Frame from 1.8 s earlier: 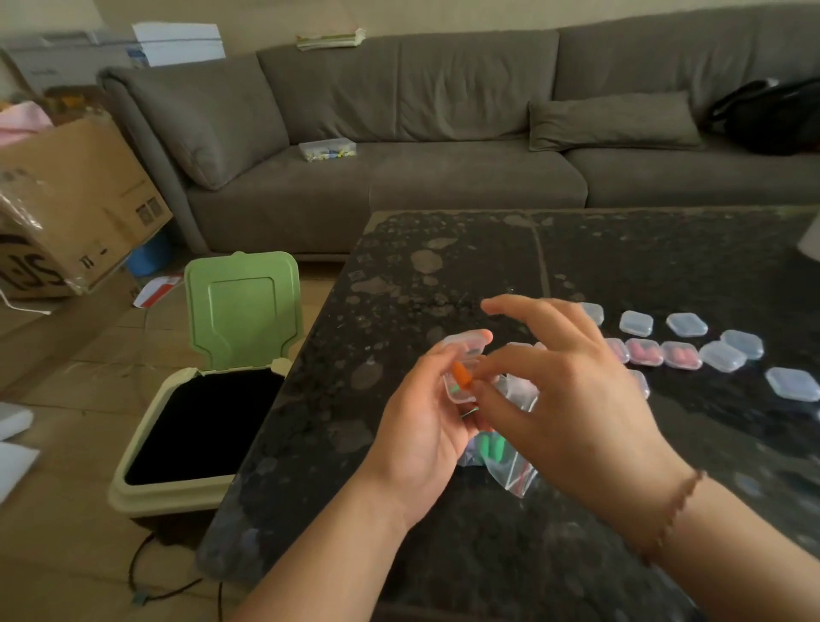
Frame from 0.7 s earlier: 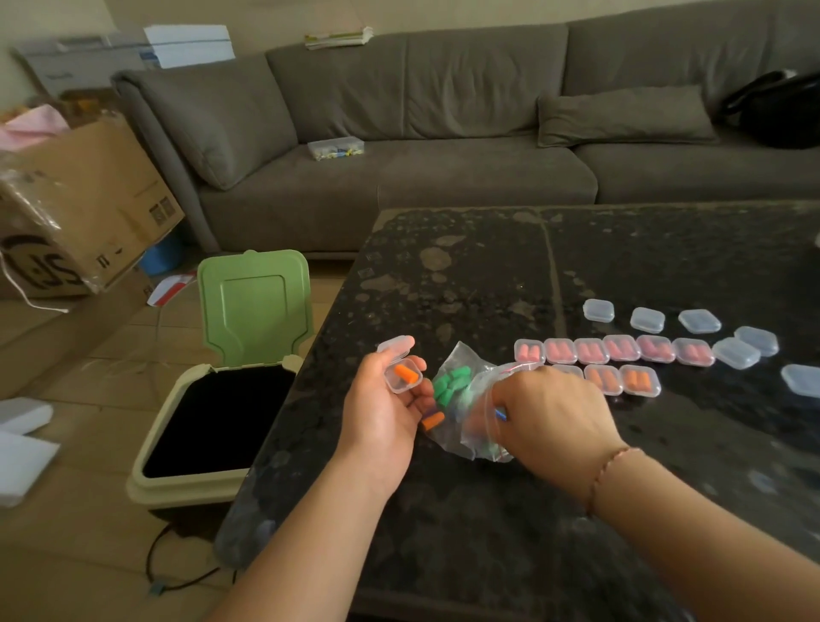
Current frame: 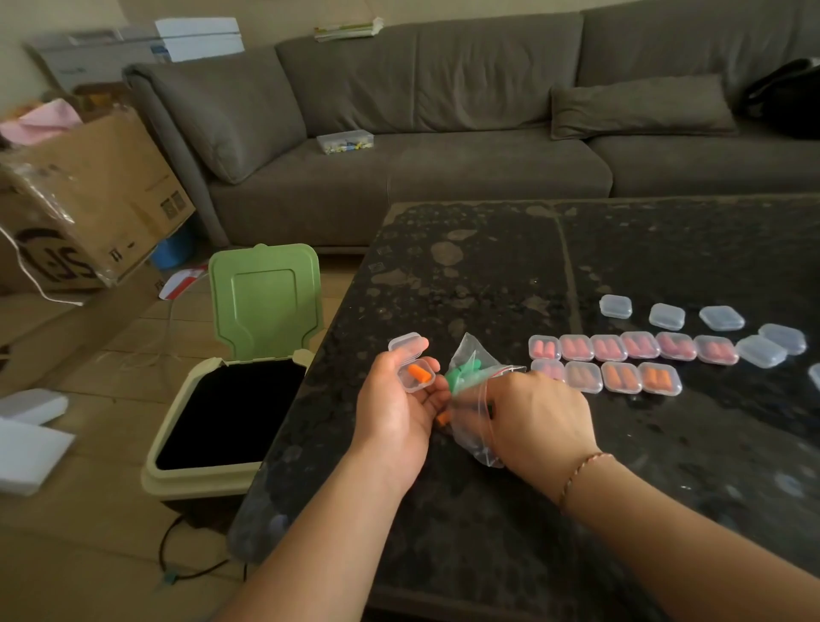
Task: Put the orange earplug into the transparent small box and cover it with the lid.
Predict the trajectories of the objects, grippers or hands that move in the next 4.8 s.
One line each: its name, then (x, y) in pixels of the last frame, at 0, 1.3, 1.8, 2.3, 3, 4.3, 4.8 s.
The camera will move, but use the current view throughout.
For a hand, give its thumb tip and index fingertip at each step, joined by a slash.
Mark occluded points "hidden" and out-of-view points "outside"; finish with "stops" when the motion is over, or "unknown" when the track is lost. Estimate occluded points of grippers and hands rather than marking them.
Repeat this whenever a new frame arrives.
clear zip bag of earplugs: (474, 400) (484, 399) (531, 420) stops
small transparent lidded box: (415, 372) (407, 366) (465, 356) (487, 366) (493, 362) (714, 376) (713, 377)
small transparent lidded box: (815, 376) (815, 376) (815, 376) (815, 376) (815, 376) (815, 376) outside
orange foam earplug: (419, 373) (408, 369) (456, 364) (478, 369) hidden hidden (699, 378)
orange foam earplug: (443, 417) hidden (501, 342) (495, 363) hidden hidden (714, 379)
left hand: (429, 345)/(436, 350) (418, 334)/(421, 328) (449, 331)/(481, 320) (478, 334)/(512, 329) (503, 357)/(467, 293) (656, 404)/(666, 370) (679, 406)/(681, 373)
right hand: (448, 409)/(470, 395) (490, 398)/(502, 396) (497, 359)/(492, 331) (497, 363)/(498, 355) (548, 328)/(534, 311) (715, 380)/(694, 362) (813, 366)/outside

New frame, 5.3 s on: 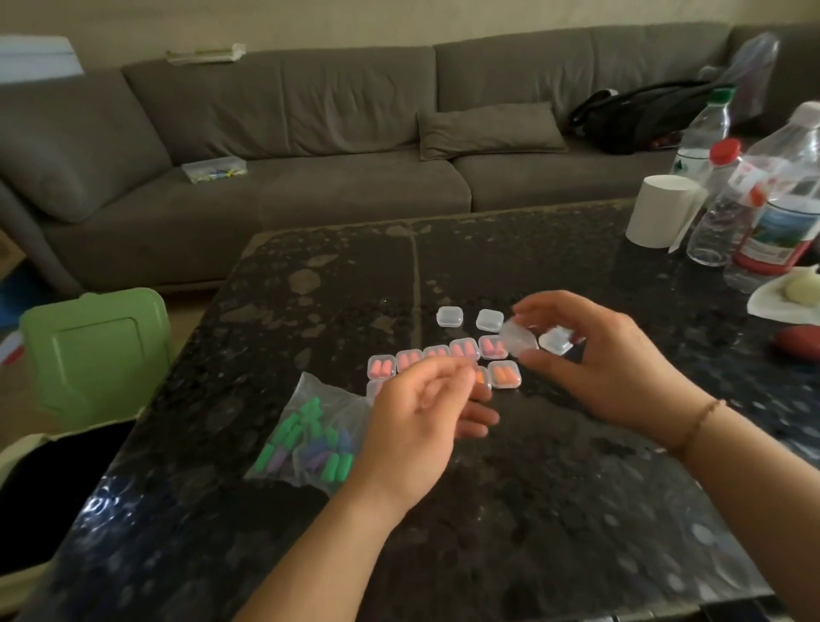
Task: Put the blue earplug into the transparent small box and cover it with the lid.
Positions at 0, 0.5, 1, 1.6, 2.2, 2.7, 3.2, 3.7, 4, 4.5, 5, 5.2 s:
clear zip bag of earplugs: (311, 439) (311, 439) (311, 439) (311, 439) (311, 439) (311, 439) (311, 439) (314, 448) (302, 442) (288, 445) (272, 448) (254, 473)
small transparent lidded box: (518, 339) (406, 368) (339, 384) (309, 387) (312, 382) (314, 381) (247, 407) (265, 416) (257, 411) (248, 410) (249, 408) (265, 405)
blue foam earplug: hidden hidden hidden hidden hidden (314, 447) (314, 447) hidden hidden hidden (343, 433) (387, 441)
left hand: (464, 368)/(482, 372) (372, 348)/(418, 341) (313, 379)/(359, 366) (303, 406)/(323, 368) (299, 389)/(321, 356) (308, 396)/(321, 369) (256, 376)/(268, 366) (266, 383)/(284, 378) (256, 374)/(274, 368) (247, 373)/(270, 366) (222, 365)/(264, 365) (235, 357)/(280, 359)
right hand: (520, 353)/(515, 309) (419, 388)/(404, 341) (347, 403)/(360, 388) (310, 392)/(321, 366) (316, 393)/(339, 389) (324, 381)/(337, 385) (369, 376)/(378, 381) (354, 444)/(351, 444) (354, 433)/(362, 440) (339, 448)/(350, 443) (364, 448)/(368, 450) (393, 457)/(390, 452)

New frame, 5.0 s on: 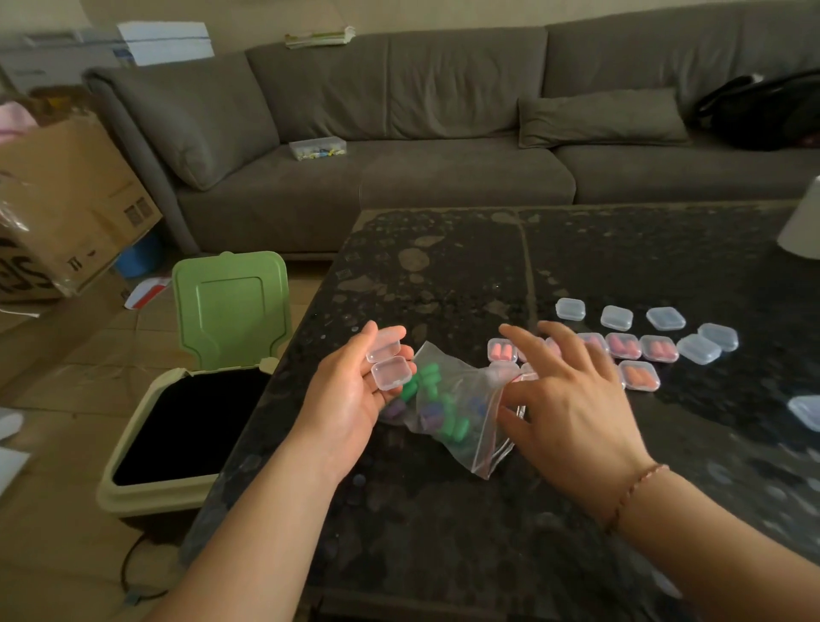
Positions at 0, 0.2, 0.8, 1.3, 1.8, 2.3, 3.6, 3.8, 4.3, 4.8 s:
clear zip bag of earplugs: (451, 408) (465, 426) (465, 426) (465, 426) (465, 419) (450, 414) (515, 430) stops
small transparent lidded box: (391, 371) (409, 370) (452, 382) (423, 373) (420, 382) (422, 385) (477, 376) (505, 379) (499, 373) (518, 383)
blue foam earplug: (477, 408) (533, 422) (453, 382) (419, 377) (417, 386) (419, 388) (478, 381) (502, 386) (494, 382) (512, 387)
blue foam earplug: (441, 415) (441, 415) (441, 415) (441, 415) hidden hidden (548, 369) (520, 371) (507, 375) (523, 384)
left hand: (374, 327)/(408, 332) (392, 320)/(425, 329) (438, 320)/(470, 336) (404, 323)/(434, 335) (402, 334)/(427, 346) (403, 335)/(428, 346) (456, 327)/(489, 324) (490, 339)/(518, 328) (502, 351)/(506, 322) (543, 401)/(528, 313)
right hand: (496, 427)/(503, 429) (537, 439)/(537, 434) (461, 403)/(457, 388) (535, 371)/(521, 379) (479, 418)/(474, 426) (466, 418)/(468, 410) (559, 374)/(556, 384) (528, 375)/(524, 380) (528, 357)/(532, 355) (530, 378)/(531, 353)

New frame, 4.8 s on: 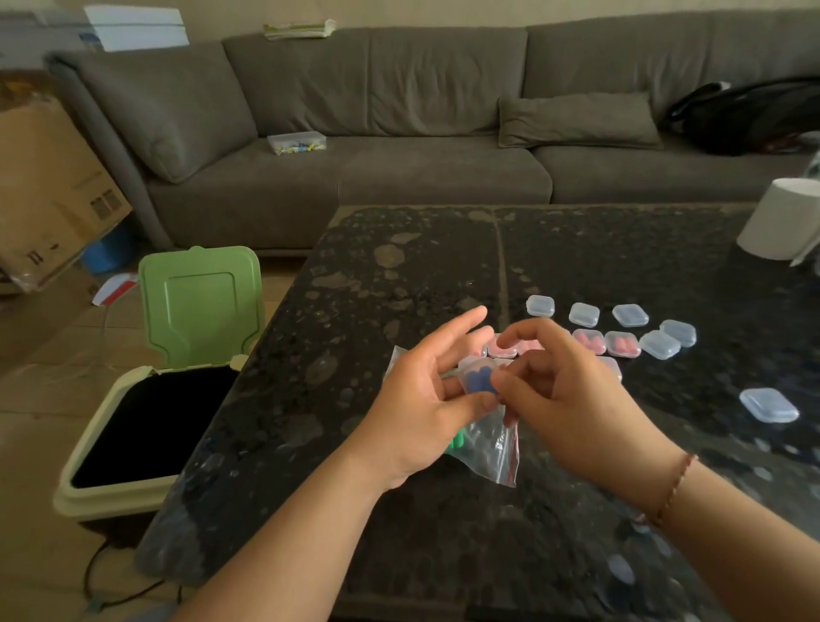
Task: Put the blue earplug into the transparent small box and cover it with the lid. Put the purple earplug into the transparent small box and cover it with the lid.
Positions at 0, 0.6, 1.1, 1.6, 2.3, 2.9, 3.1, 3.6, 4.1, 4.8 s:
clear zip bag of earplugs: (484, 442) (484, 442) (484, 442) (484, 442) (423, 421) (360, 472) stops
small transparent lidded box: (480, 377) (618, 364) (636, 369) stops
small transparent lidded box: (769, 405) (769, 405) (769, 405) (740, 395) (525, 400) (393, 392) (373, 380) (373, 374) (366, 386) (353, 374)
blue foam earplug: (474, 381) (614, 365) (631, 369) stops
blue foam earplug: (486, 378) (626, 364) (639, 369) stops
left hand: (505, 395)/(491, 308) (595, 406)/(590, 333) (616, 444)/(623, 400) (656, 451)/(650, 408) (532, 456)/(537, 444) (358, 374)/(404, 356) (355, 385)/(370, 358) (337, 354)/(404, 360) (358, 391)/(382, 374) (358, 378)/(366, 364)
right hand: (493, 372)/(494, 347) (624, 363)/(633, 353) (648, 359)/(645, 374) (728, 398)/(734, 375) (515, 423)/(497, 364) (399, 422)/(389, 380) (375, 407)/(382, 376) (377, 386)/(379, 337) (384, 388)/(394, 396) (392, 377)/(386, 355)

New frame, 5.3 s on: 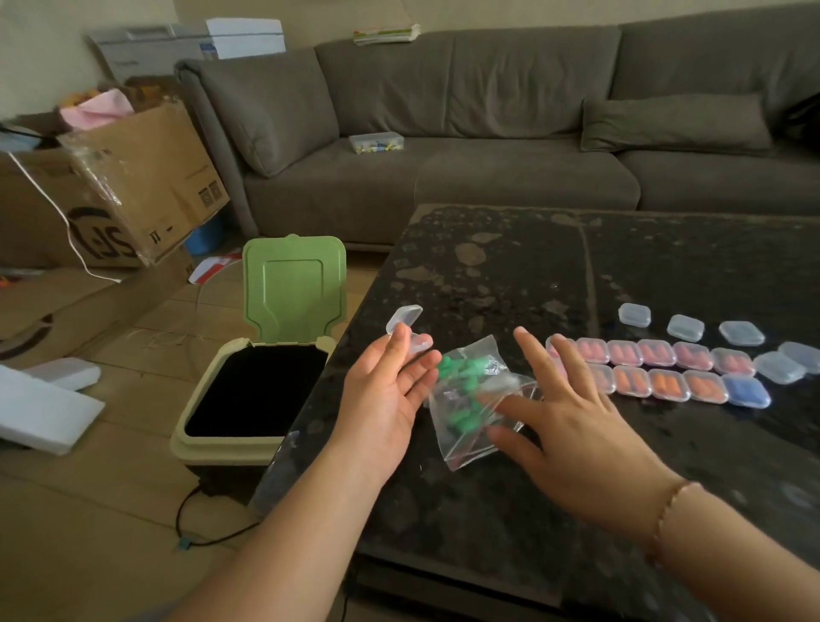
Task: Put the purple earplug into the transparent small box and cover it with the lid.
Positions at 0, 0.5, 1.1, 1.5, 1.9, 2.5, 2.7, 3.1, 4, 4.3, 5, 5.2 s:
clear zip bag of earplugs: (474, 404) (459, 398) (466, 399) (494, 425) (494, 425) (494, 425) (494, 425) (461, 400) (454, 383) (457, 384) (450, 399) (455, 394)
small transparent lidded box: (411, 337) (416, 344) (409, 336) (471, 363) (497, 385) (448, 346) (403, 336) (395, 338) (409, 354) (414, 356) (416, 364) (409, 358)
purple foam earplug: hidden hidden (498, 408) (476, 367) (485, 376) (449, 348) (401, 340) (400, 343) (411, 359) (415, 363) (416, 371) (410, 364)
left hand: (406, 325)/(422, 334) (403, 332)/(431, 347) (386, 321)/(422, 337) (444, 333)/(489, 376) (480, 357)/(511, 393) (440, 339)/(471, 335) (397, 325)/(420, 331) (403, 335)/(406, 328) (413, 346)/(423, 351) stops
right hand: (485, 426)/(478, 408) (459, 406)/(468, 402) (504, 410)/(505, 408) (495, 354)/(492, 344) (508, 365)/(498, 359) (527, 350)/(518, 356) (511, 415)/(499, 429) (463, 429)/(458, 406) (453, 389)/(458, 394) (466, 389)/(469, 400) (458, 398)/(463, 399) (462, 407)/(472, 409)

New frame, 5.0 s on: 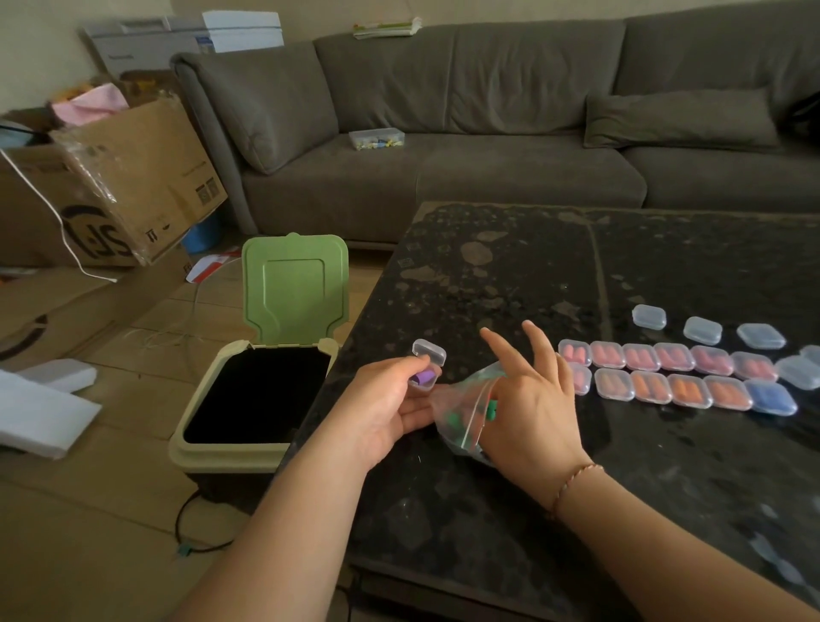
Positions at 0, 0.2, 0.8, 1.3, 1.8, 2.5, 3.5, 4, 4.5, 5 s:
clear zip bag of earplugs: (466, 410) (472, 406) (485, 409) (486, 408) (493, 403) (475, 402) (535, 448) stops
small transparent lidded box: (425, 369) (418, 363) (434, 371) (413, 356) (418, 352) (398, 347) (451, 351) (477, 362) (475, 361) (515, 350)
purple foam earplug: (424, 376) (418, 370) (433, 379) (413, 363) (418, 359) (400, 353) hidden hidden (469, 368) (508, 349)
purple foam earplug: hidden hidden hidden hidden hidden hidden (490, 362) (481, 369) (481, 367) (521, 350)
left hand: (428, 359)/(436, 364) (424, 355)/(434, 361) (439, 362)/(451, 374) (419, 344)/(433, 353) (423, 347)/(431, 349) (407, 342)/(409, 343) (476, 338)/(481, 352) (493, 347)/(519, 361) (486, 341)/(499, 337) (487, 329)/(541, 333)
right hand: (470, 406)/(475, 406) (474, 415)/(485, 418) (482, 417)/(497, 413) (492, 424)/(495, 403) (509, 431)/(521, 415) (515, 412)/(514, 412) (502, 368)/(492, 352) (490, 370)/(489, 369) (530, 333)/(516, 333) (536, 348)/(520, 328)

